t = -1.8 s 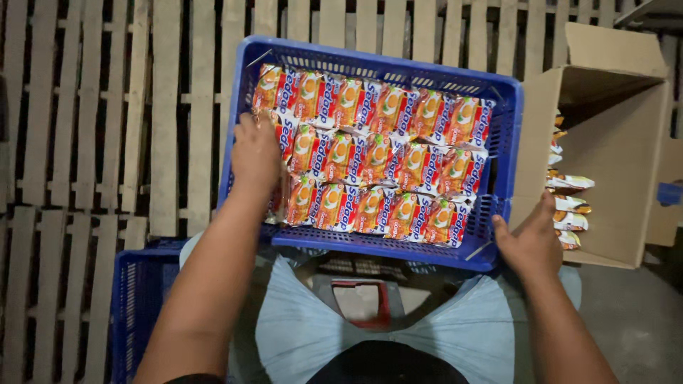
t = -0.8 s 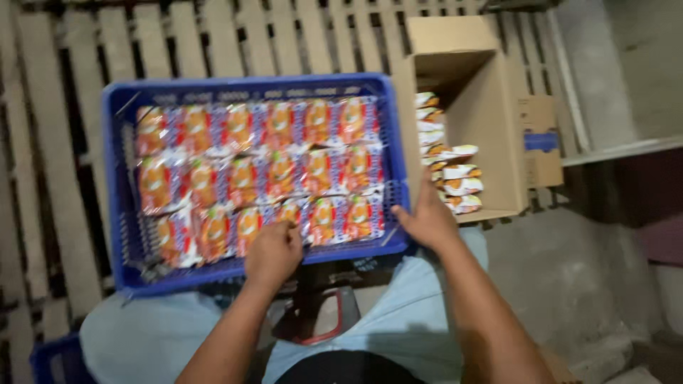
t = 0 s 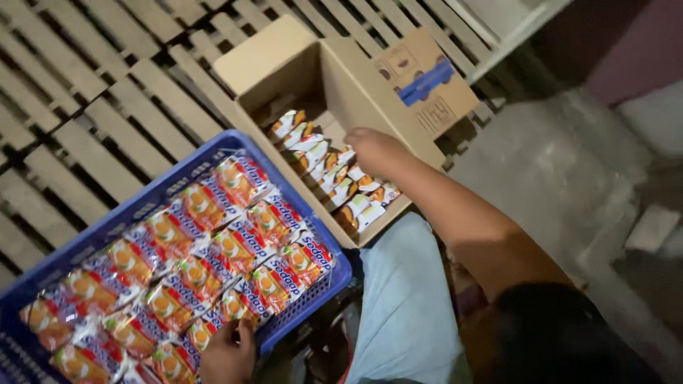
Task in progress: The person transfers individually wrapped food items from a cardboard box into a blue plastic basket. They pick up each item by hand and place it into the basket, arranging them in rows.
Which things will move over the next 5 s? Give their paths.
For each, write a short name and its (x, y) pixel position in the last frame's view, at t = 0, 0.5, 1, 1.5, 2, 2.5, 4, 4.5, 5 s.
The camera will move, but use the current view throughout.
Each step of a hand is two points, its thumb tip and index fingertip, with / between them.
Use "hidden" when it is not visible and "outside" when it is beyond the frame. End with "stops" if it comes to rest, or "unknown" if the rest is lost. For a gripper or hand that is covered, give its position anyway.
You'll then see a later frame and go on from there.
Mie Sedaap noodle packet: (350, 160) (350, 170) (374, 174) (357, 256) (280, 339) (231, 336) (308, 261) stops
left hand: (245, 322)/(245, 325) (244, 321)/(246, 323) (244, 323)/(247, 329) (244, 333)/(243, 326) (275, 357)/(252, 329) (226, 351)/(209, 343) (244, 321)/(232, 320) (229, 341)/(230, 345) (227, 339)/(226, 342)
right hand: (371, 154)/(345, 142) (368, 169)/(349, 163) (406, 195)/(391, 165) (380, 284)/(363, 247) (298, 379)/(298, 347) (324, 230)/(329, 198) (328, 230)/(327, 205) (373, 166)/(368, 155) (368, 169)/(350, 163)

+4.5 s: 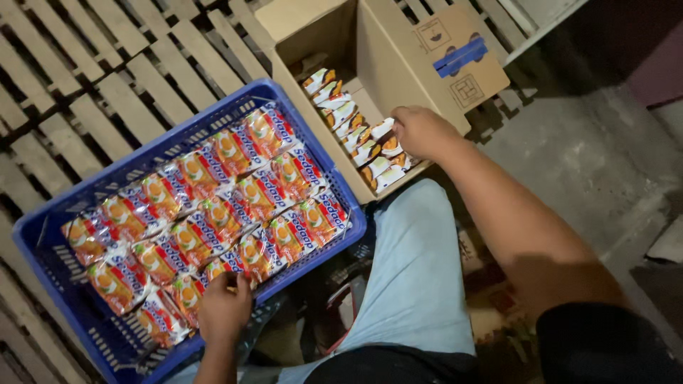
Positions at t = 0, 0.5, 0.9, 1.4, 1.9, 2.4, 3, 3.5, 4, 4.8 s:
Mie Sedaap noodle packet: (382, 130) (384, 141) (396, 121) (376, 233) (300, 286) (239, 260) (292, 235) stops
left hand: (242, 275)/(242, 281) (240, 273)/(238, 278) (241, 276)/(243, 284) (263, 278)/(258, 269) (293, 294)/(275, 268) (234, 267)/(217, 255) (284, 241)/(272, 236) (236, 267)/(231, 275) (259, 266)/(251, 275) (268, 264)/(262, 278)
right hand: (397, 123)/(393, 115) (391, 135)/(373, 129) (409, 129)/(414, 103) (387, 256)/(397, 224) (320, 307)/(325, 268) (354, 183)/(362, 169) (354, 184)/(362, 170) (355, 188)/(364, 174) (355, 191)/(359, 172) (348, 187)/(357, 175)

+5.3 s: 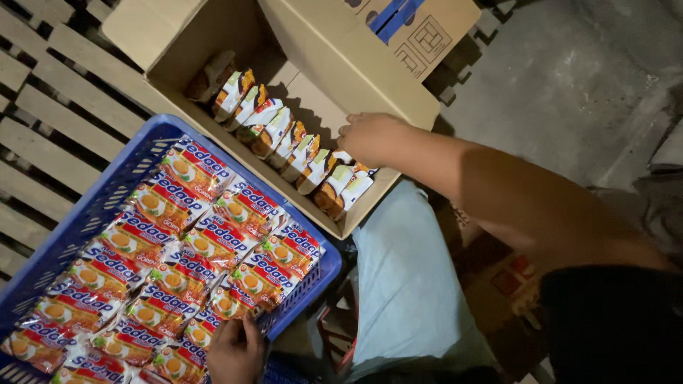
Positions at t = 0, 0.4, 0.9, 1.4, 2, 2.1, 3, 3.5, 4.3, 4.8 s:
Mie Sedaap noodle packet: (348, 153) (350, 166) (362, 195) (319, 299) (209, 353) (189, 367) (234, 308) (234, 306) (223, 311) (223, 311)
left hand: (247, 316)/(245, 335) (247, 315)/(247, 332) (247, 318)/(249, 334) (290, 344)/(289, 326) (211, 369)/(202, 366) outside/(177, 376) (232, 315)/(226, 325) (231, 316)/(224, 313) (257, 314)/(256, 308) (267, 300)/(264, 314)
right hand: (365, 149)/(343, 145) (381, 156)/(363, 161) (396, 191)/(382, 159) (352, 325)/(341, 276) (302, 287)/(292, 251) (294, 245)/(290, 212) (309, 216)/(300, 178) (306, 221)/(296, 183) (298, 244)/(286, 196) (297, 234)/(288, 191)

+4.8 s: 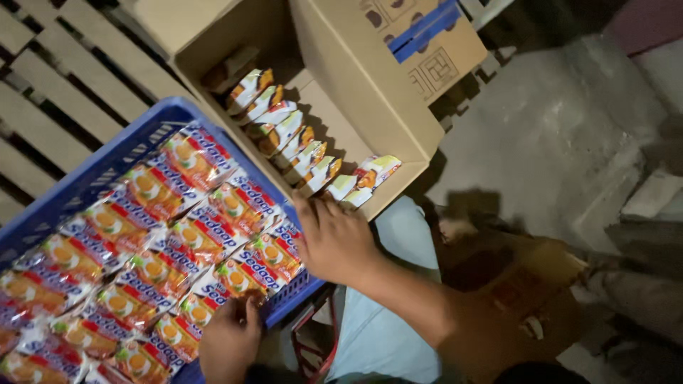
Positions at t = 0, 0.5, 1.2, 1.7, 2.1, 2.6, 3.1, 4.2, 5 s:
Mie Sedaap noodle packet: (377, 170) (372, 173) (364, 178) (354, 222) (283, 322) outside outside (170, 341) (165, 344)
left hand: (253, 300)/(248, 314) (251, 301)/(250, 311) (247, 299)/(244, 308) (252, 317)/(250, 317) (208, 369)/(220, 333) outside outside (152, 350)/(141, 341) (244, 301)/(244, 308)
right hand: (299, 234)/(297, 190) (349, 171)/(336, 155) (390, 177)/(371, 173) (393, 240)/(379, 181) (310, 356)/(310, 303) (278, 271)/(270, 237) (289, 224)/(272, 176) (298, 234)/(276, 184) (306, 221)/(299, 179)

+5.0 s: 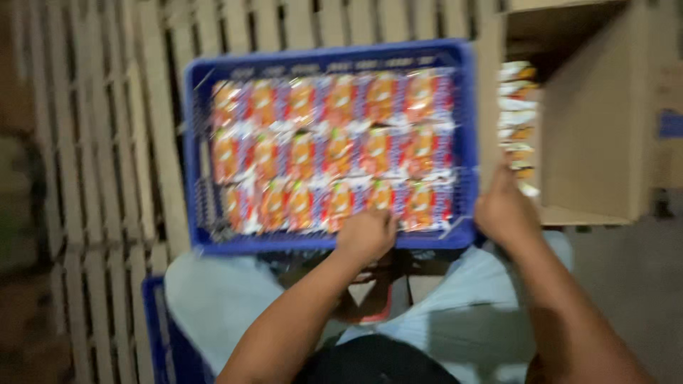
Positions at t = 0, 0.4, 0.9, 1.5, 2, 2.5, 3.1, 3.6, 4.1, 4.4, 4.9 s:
Mie Sedaap noodle packet: (518, 71) (518, 71) (518, 71) (484, 73) (521, 63) (543, 187) (375, 227) (247, 204) (263, 207) (273, 209) (270, 211)
left hand: (397, 218)/(385, 224) (402, 221)/(390, 225) (394, 224)/(391, 223) (392, 222)/(393, 221) (401, 221)/(396, 223) (399, 221)/(383, 232) (364, 239)/(357, 215) (238, 210)/(229, 195) (264, 209)/(255, 199) (258, 221)/(257, 207) (260, 225)/(236, 178)
right hand: (485, 197)/(503, 164) (488, 198)/(508, 150) (571, 78)/(563, 69) (481, 72)/(490, 60) (538, 75)/(534, 69) (604, 192)/(591, 191) (417, 272)/(408, 247) (481, 178)/(509, 148) (484, 177)/(497, 169) (487, 176)/(501, 174) (486, 179)/(494, 164)

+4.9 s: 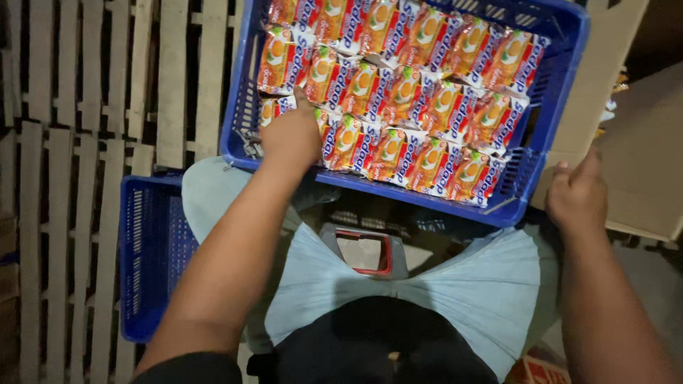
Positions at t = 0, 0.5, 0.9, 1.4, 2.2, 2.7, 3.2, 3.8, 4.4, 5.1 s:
Mie Sedaap noodle packet: (624, 73) (624, 73) (624, 73) (624, 73) (584, 72) outside (585, 192) (408, 153) (270, 119) (279, 120)
left hand: (309, 147)/(293, 86) (457, 195)/(444, 190) (468, 192)/(448, 194) (461, 196)/(441, 194) (458, 194)/(443, 190) (467, 191)/(441, 189) (470, 187)/(464, 186) (395, 157)/(387, 137) (255, 106)/(254, 99) (292, 112)/(270, 98)
right hand: (565, 166)/(576, 153) (570, 166)/(594, 134) (573, 172)/(595, 143) (586, 164)/(582, 147) (588, 69)/(583, 55) outside (636, 219)/(643, 193) (547, 191)/(575, 169) (541, 171)/(594, 145) (539, 174)/(589, 145)

